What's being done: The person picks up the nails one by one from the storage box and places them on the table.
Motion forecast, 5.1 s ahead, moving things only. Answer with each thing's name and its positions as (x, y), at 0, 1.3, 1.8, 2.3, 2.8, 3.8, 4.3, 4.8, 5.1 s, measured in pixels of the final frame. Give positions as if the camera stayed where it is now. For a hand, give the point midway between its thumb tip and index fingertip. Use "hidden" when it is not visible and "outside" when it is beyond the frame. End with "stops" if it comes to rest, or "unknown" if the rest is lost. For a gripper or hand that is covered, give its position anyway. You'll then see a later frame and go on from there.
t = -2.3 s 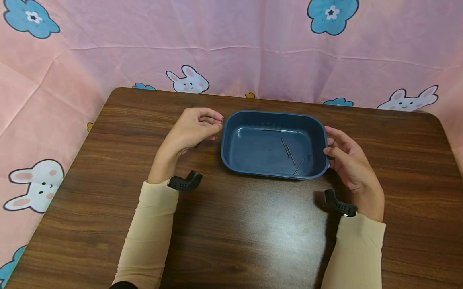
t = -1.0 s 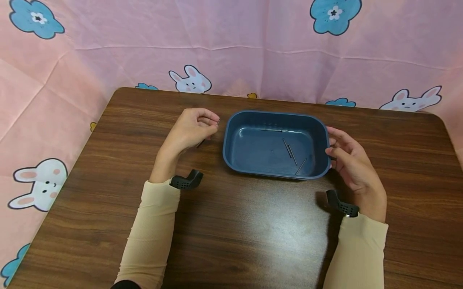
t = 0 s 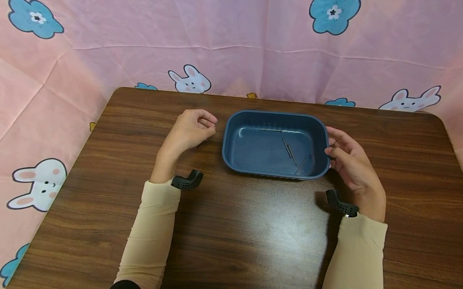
thin metal nail: (215, 126) (211, 131) (214, 133) (213, 135) (212, 136) hidden hidden hidden hidden
left hand: (207, 126) (202, 132) (203, 134) (203, 136) (202, 136) (207, 130) (214, 126) (222, 127) (221, 131)

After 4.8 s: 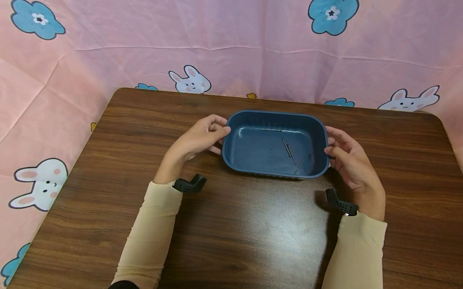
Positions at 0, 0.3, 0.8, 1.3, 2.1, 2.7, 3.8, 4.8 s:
right hand: (316, 138) (316, 138) (316, 138) (316, 137) (328, 132) (330, 125) (301, 120) (281, 126)

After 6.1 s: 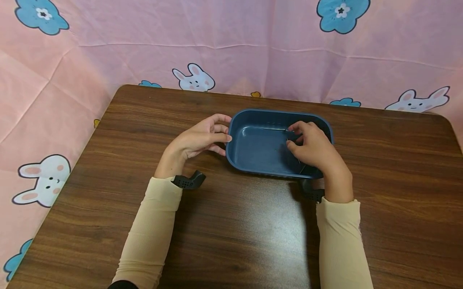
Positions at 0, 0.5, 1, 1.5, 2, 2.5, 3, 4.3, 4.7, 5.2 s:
right hand: (280, 136) (279, 138) (278, 141) (279, 142) (279, 142) (281, 142) (281, 146) (280, 141) stops

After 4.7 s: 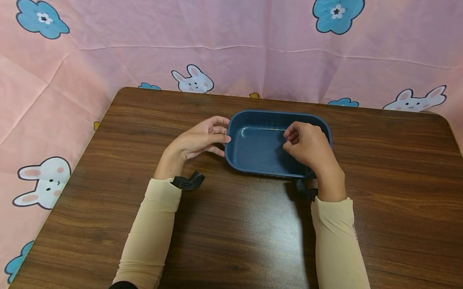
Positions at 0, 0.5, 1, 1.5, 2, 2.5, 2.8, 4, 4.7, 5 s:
thin metal nail: (287, 139) (286, 138) (286, 138) (288, 139) (288, 139) (288, 140) (290, 140) (295, 137) (297, 137) (299, 136)
right hand: (279, 141) (279, 141) (280, 141) (280, 142) (281, 142) (282, 143) (283, 142) (287, 140) (289, 140) (291, 139)

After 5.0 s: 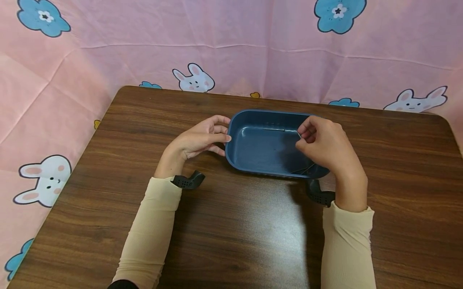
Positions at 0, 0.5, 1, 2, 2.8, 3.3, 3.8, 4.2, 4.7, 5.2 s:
thin metal nail: (300, 136) (305, 134) (310, 134) (317, 131) (322, 130) (328, 130) (332, 131) (336, 131) (342, 133) (345, 135)
right hand: (292, 138) (298, 138) (302, 137) (309, 135) (315, 134) (320, 134) (325, 133) (329, 135) (334, 137) (337, 138)

